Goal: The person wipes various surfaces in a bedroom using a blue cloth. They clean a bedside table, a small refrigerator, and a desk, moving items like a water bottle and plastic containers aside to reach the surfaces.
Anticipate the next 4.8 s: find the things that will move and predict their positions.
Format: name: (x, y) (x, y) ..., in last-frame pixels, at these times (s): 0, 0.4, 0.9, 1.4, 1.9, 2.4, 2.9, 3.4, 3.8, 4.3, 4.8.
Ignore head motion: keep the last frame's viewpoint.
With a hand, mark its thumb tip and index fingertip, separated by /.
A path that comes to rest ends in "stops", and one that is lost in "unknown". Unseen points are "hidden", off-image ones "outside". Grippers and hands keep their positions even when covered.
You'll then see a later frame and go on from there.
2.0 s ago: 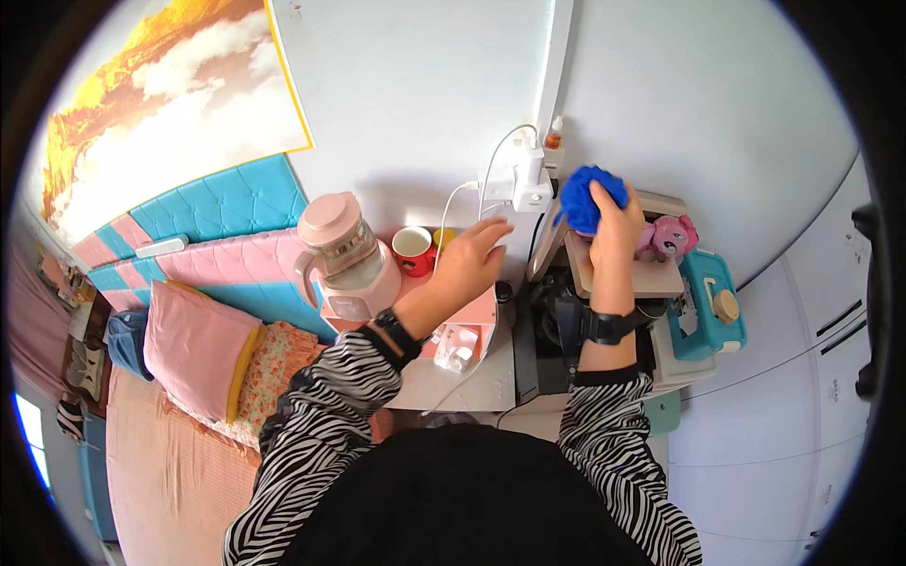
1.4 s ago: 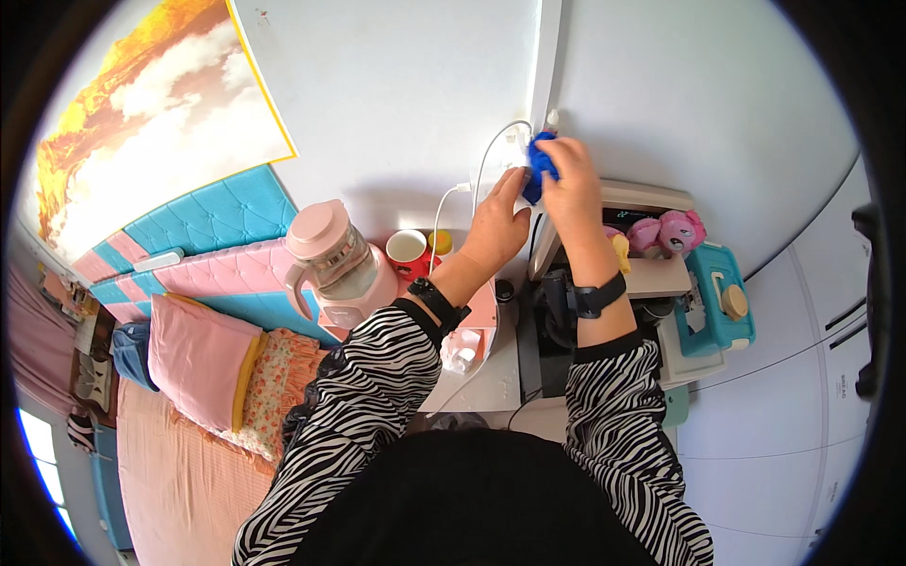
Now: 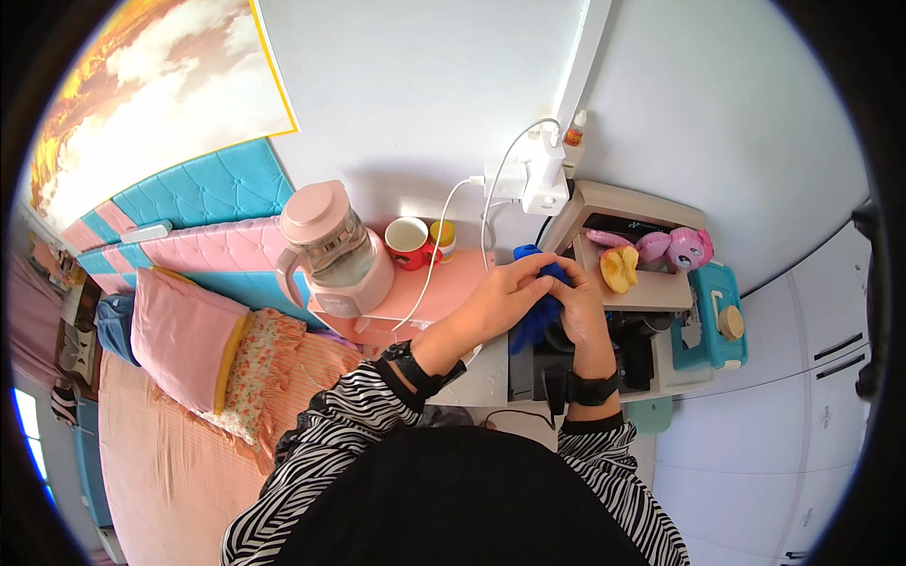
blue cloth: (537, 297) (558, 152) (563, 159) (569, 195) (574, 235) (522, 268) (542, 200) (464, 168) (508, 175) (497, 172) (479, 174)
left hand: (548, 283)/(553, 261) (543, 239)/(554, 204) (540, 244)/(546, 205) (536, 243)/(545, 204) (529, 277)/(536, 242) (520, 295)/(524, 259) (526, 215)/(535, 192) (463, 184)/(457, 160) (517, 165)/(509, 152) (508, 165)/(503, 145) (487, 165)/(484, 143)
right hand: (543, 278)/(544, 261) (573, 165)/(564, 148) (572, 142)/(563, 128) (584, 203)/(571, 195) (578, 225)/(579, 206) (528, 268)/(529, 252) (555, 308)/(565, 287) (551, 325)/(555, 305) (554, 334)/(558, 313) (564, 335)/(568, 316) (549, 333)/(554, 315)

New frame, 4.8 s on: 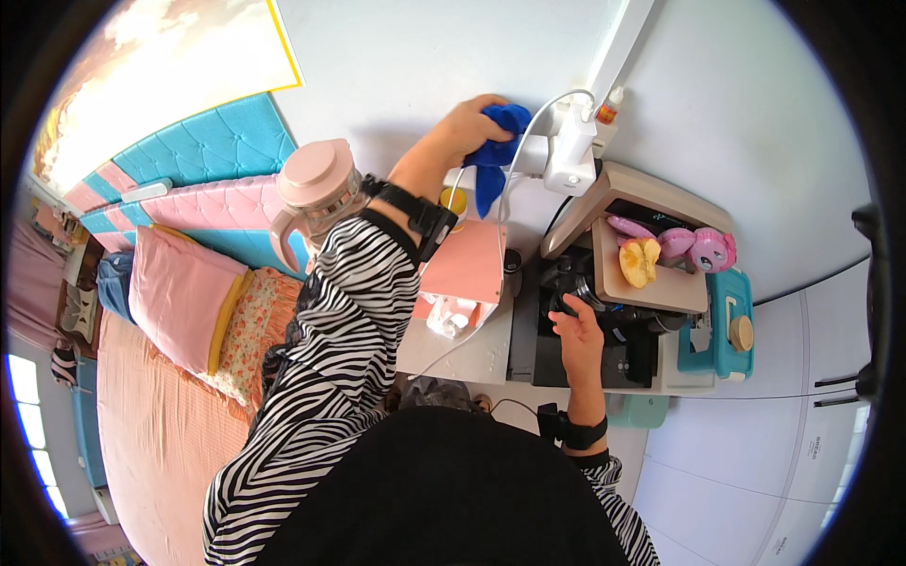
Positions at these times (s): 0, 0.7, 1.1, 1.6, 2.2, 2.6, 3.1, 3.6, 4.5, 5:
blue cloth: (498, 143) (521, 259) (559, 223) (525, 184) (517, 222) (536, 237) (532, 244) (514, 240) (452, 260) (485, 266)
white charger with cable: (532, 154) (532, 154) (532, 154) (522, 145) (526, 147) (523, 147) (418, 164) (446, 245) (462, 332) (393, 270)
left hand: (508, 133)/(507, 110) (513, 290)/(517, 237) (475, 154)/(476, 134) (504, 147)/(504, 136) (520, 164)/(516, 141) (519, 162)/(511, 137) (405, 170)/(424, 165) (432, 247)/(461, 222) (460, 333)/(449, 239) (401, 281)/(401, 243)
right hand: (557, 319)/(564, 301) (530, 285)/(514, 265) (554, 222)/(578, 205) (519, 187)/(531, 182) (516, 217)/(521, 220) (536, 233)/(546, 233) (543, 243)/(542, 237) (498, 248)/(491, 218) (467, 270)/(449, 262) (487, 257)/(489, 238)

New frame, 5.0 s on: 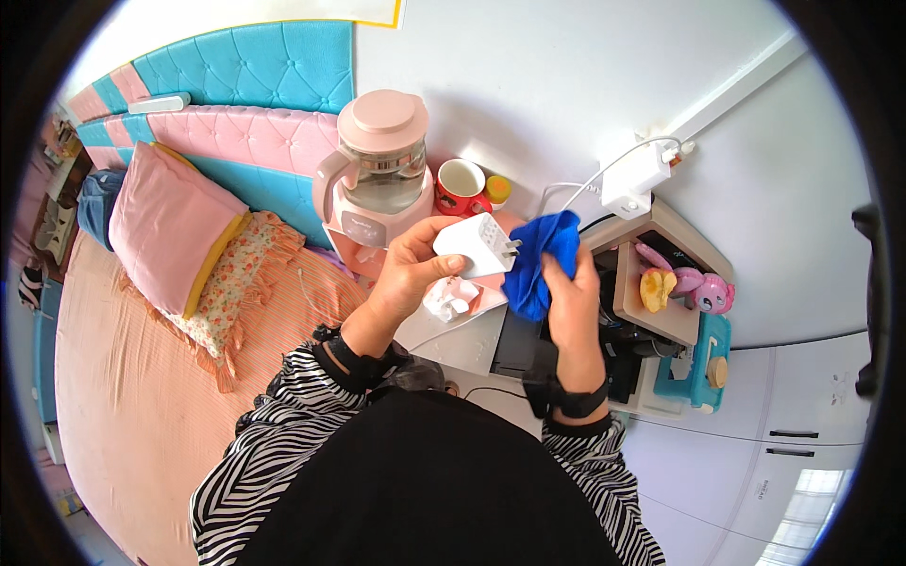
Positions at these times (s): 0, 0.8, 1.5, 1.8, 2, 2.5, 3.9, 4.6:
blue cloth: (539, 262) (615, 154) (634, 187) (564, 214) (449, 329) (478, 385) (585, 243) (571, 299)
white charger with cable: (474, 246) (421, 254) (408, 247) (430, 227) (496, 187) (580, 169) (601, 167) (595, 173)
left hand: (464, 258)/(465, 219) (412, 266)/(420, 233) (400, 260)/(406, 228) (424, 244)/(425, 212) (493, 206)/(488, 178) (576, 181)/(574, 160) (589, 175)/(588, 153) (536, 184)/(537, 176)
right hand: (545, 254)/(548, 237) (598, 174)/(608, 168) (586, 181)/(590, 180) (540, 248)/(543, 248) (475, 333)/(460, 326) (492, 398)/(483, 380) (609, 228)/(626, 211) (597, 282)/(606, 265)

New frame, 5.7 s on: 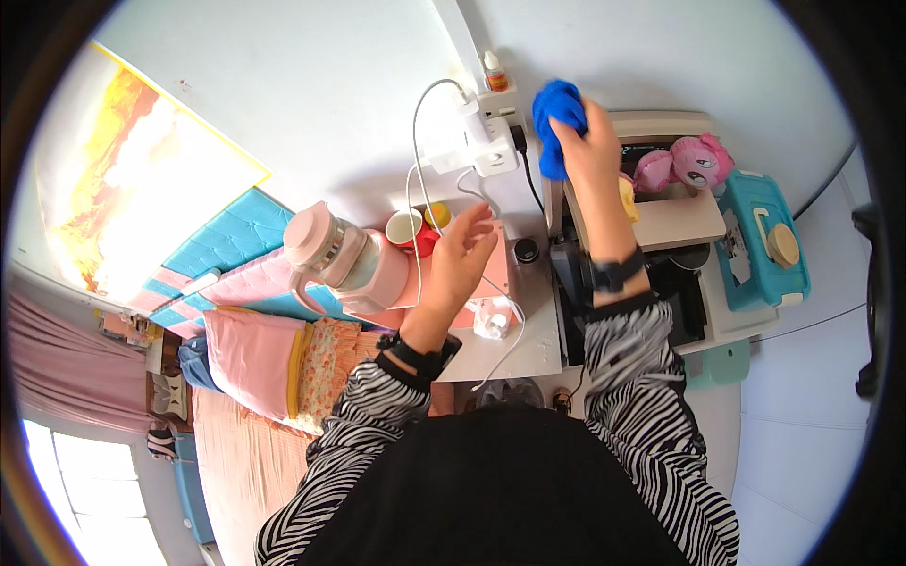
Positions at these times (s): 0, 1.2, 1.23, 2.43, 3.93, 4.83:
blue cloth: (558, 123) (530, 119) (530, 116) (537, 262) (542, 305) (540, 368)
long white charging cable: (429, 209) (429, 209) (429, 209) (475, 252) (480, 268) (480, 268)
left hand: (494, 239)/(485, 206) (505, 197)/(499, 171) (505, 198)/(499, 172) (513, 331)/(517, 317) (511, 403)/(512, 395) (480, 410)/(482, 402)
right hand: (552, 122)/(568, 105) (537, 117)/(529, 108) (537, 114)/(528, 104) (547, 241)/(539, 216) (533, 322)/(537, 309) (532, 386)/(533, 372)

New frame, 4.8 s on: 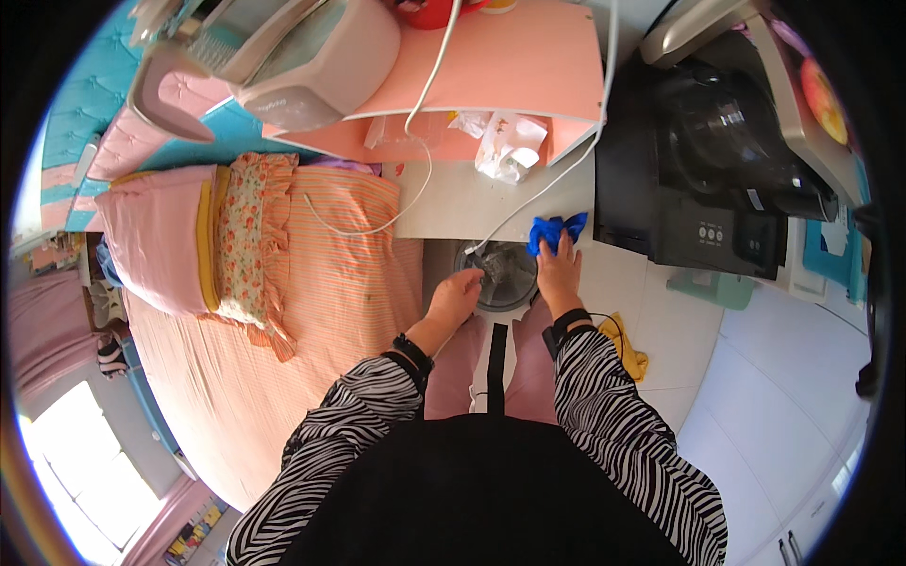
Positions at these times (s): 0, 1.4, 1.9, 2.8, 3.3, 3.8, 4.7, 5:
blue cloth: (555, 232) (570, 217) (521, 235) (568, 233) (565, 226) (546, 192) (502, 125) (480, 91)
long white charging cable: (604, 106) (606, 112) (547, 109) (606, 123) (415, 40) (461, 111) stops
soft pack of tissues: (510, 147) (510, 147) (510, 147) (510, 147) (510, 147) (479, 131) (443, 236) (448, 235)
left hand: (476, 285)/(478, 273) (497, 254)/(476, 240) (483, 224)/(479, 229) (492, 244)/(484, 241) (285, 217)/(274, 220) (479, 159)/(462, 145) (431, 263)/(426, 263) (435, 260)/(430, 262)
right hand: (541, 255)/(544, 236) (549, 242)/(554, 224) (527, 261)/(533, 250) (560, 273)/(570, 249) (549, 246)/(564, 217) (490, 234)/(475, 225) (450, 102)/(448, 104) (479, 100)/(477, 91)

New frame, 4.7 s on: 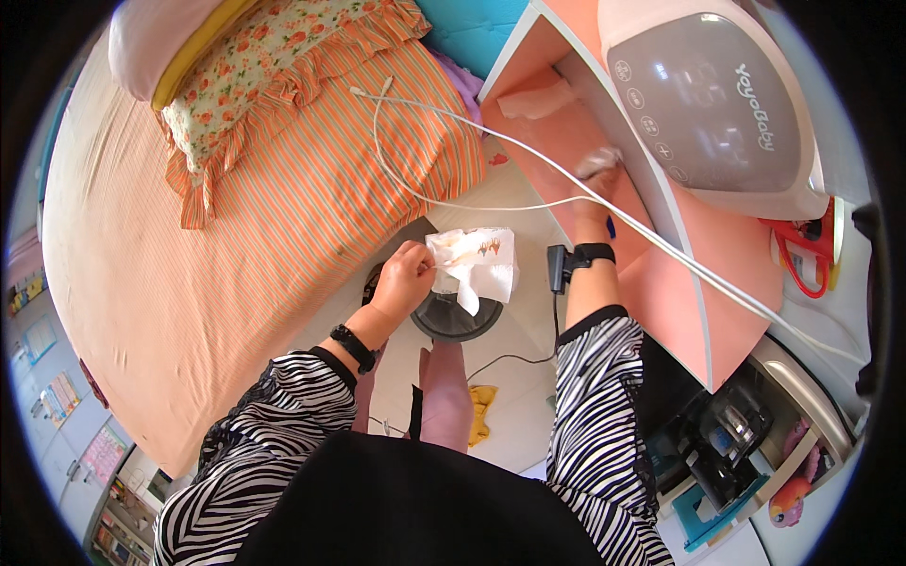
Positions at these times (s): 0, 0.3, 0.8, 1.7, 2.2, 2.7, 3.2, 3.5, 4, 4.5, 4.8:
blue cloth: (610, 226) (624, 180) (597, 216) (546, 279) (546, 279) (546, 277) (546, 276) (547, 276) (548, 275) (561, 332) hidden
soft pack of tissues: (474, 265) (481, 269) (558, 261) (626, 244) stops
crumpled white wrapper: (599, 160) (599, 160) (599, 160) (595, 158) (572, 217) (572, 217) (572, 217) (572, 217) (572, 217) (572, 217) hidden
clear plastic container: (538, 106) (538, 106) (538, 106) (538, 106) (538, 106) (538, 106) (538, 106) (538, 106) (493, 156) (456, 332) (553, 458)
left hand: (431, 267)/(428, 264) (439, 271)/(434, 269) (513, 260)/(509, 256) (560, 191)/(572, 174) (543, 213)/(556, 194) (507, 202)/(487, 183) (504, 153)/(502, 153) (529, 138)/(496, 129) (491, 155)/(464, 141) (393, 332)/(410, 317) (474, 457)/(469, 364)
right hand: (600, 161)/(593, 156) (615, 185)/(620, 175) (563, 263)/(577, 250) (533, 293)/(535, 274) (534, 294)/(536, 273) (534, 292)/(536, 271) (534, 289)/(536, 268) (534, 288)/(537, 268) (530, 291)/(538, 265) (517, 371)/(547, 291) (572, 536)/(625, 369)

